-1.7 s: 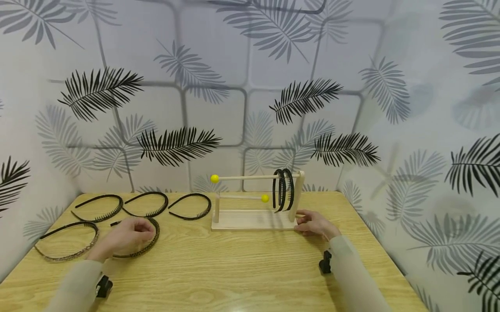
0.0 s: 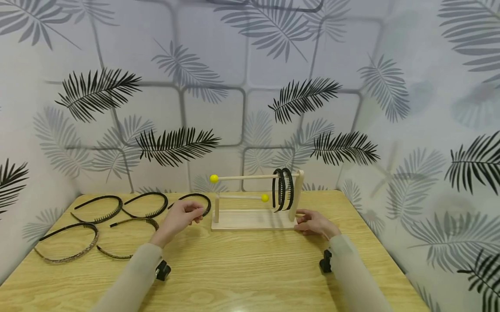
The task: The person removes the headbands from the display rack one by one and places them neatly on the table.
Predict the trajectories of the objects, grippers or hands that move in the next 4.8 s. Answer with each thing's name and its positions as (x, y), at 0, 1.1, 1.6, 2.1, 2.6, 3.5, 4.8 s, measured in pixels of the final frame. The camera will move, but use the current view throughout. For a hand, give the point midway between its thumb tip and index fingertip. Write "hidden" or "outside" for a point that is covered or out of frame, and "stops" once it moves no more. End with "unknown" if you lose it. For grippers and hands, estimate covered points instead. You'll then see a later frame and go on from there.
black toothed headband: (280, 189) (280, 189) (280, 189) (280, 189) (280, 189) (280, 186) (259, 185)
left hand: (210, 205) (234, 198) (243, 195) (256, 193) (269, 192) (282, 190) (265, 189)

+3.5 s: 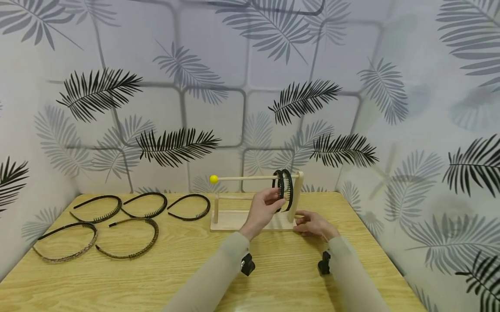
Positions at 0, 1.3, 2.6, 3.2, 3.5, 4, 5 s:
black toothed headband: (280, 187) (259, 186) (236, 183) (227, 185) (222, 186) (222, 186) (213, 185)
left hand: (282, 191) (264, 190) (244, 188) (232, 189) (229, 188) (227, 186) (220, 188)

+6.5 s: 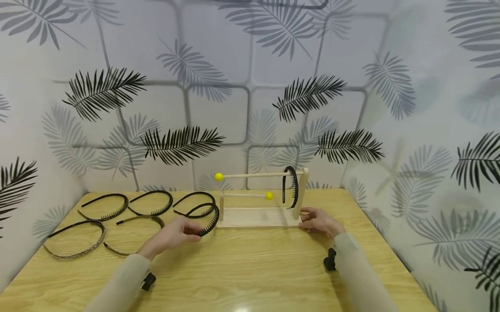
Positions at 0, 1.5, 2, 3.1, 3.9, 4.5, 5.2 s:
black toothed headband: (201, 218) (200, 238) stops
left hand: (209, 228) (197, 248) (196, 248) (233, 215) (255, 202) (272, 196) (291, 188)

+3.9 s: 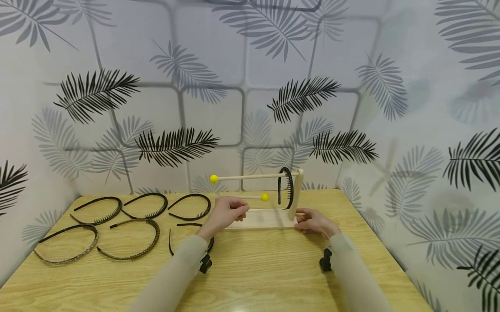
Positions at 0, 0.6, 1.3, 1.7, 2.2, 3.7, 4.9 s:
black toothed headband: (287, 187) (287, 187) (287, 187) (287, 186) (280, 185) (250, 185) (232, 187)
left hand: (251, 204) (267, 197) (286, 188) (290, 186) (286, 187) (254, 185) (235, 184)

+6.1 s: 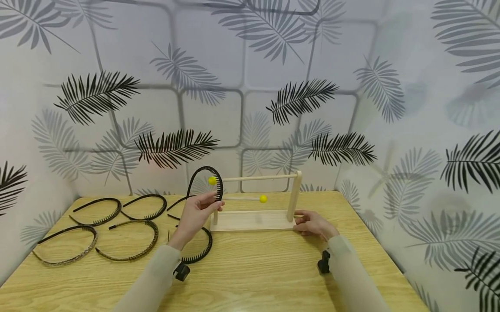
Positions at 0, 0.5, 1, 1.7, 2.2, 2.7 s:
black toothed headband: (205, 188) (206, 190) (221, 205) (242, 234) (245, 245) hidden
left hand: (225, 193) (228, 202) (239, 220) (247, 250) (247, 258) unknown

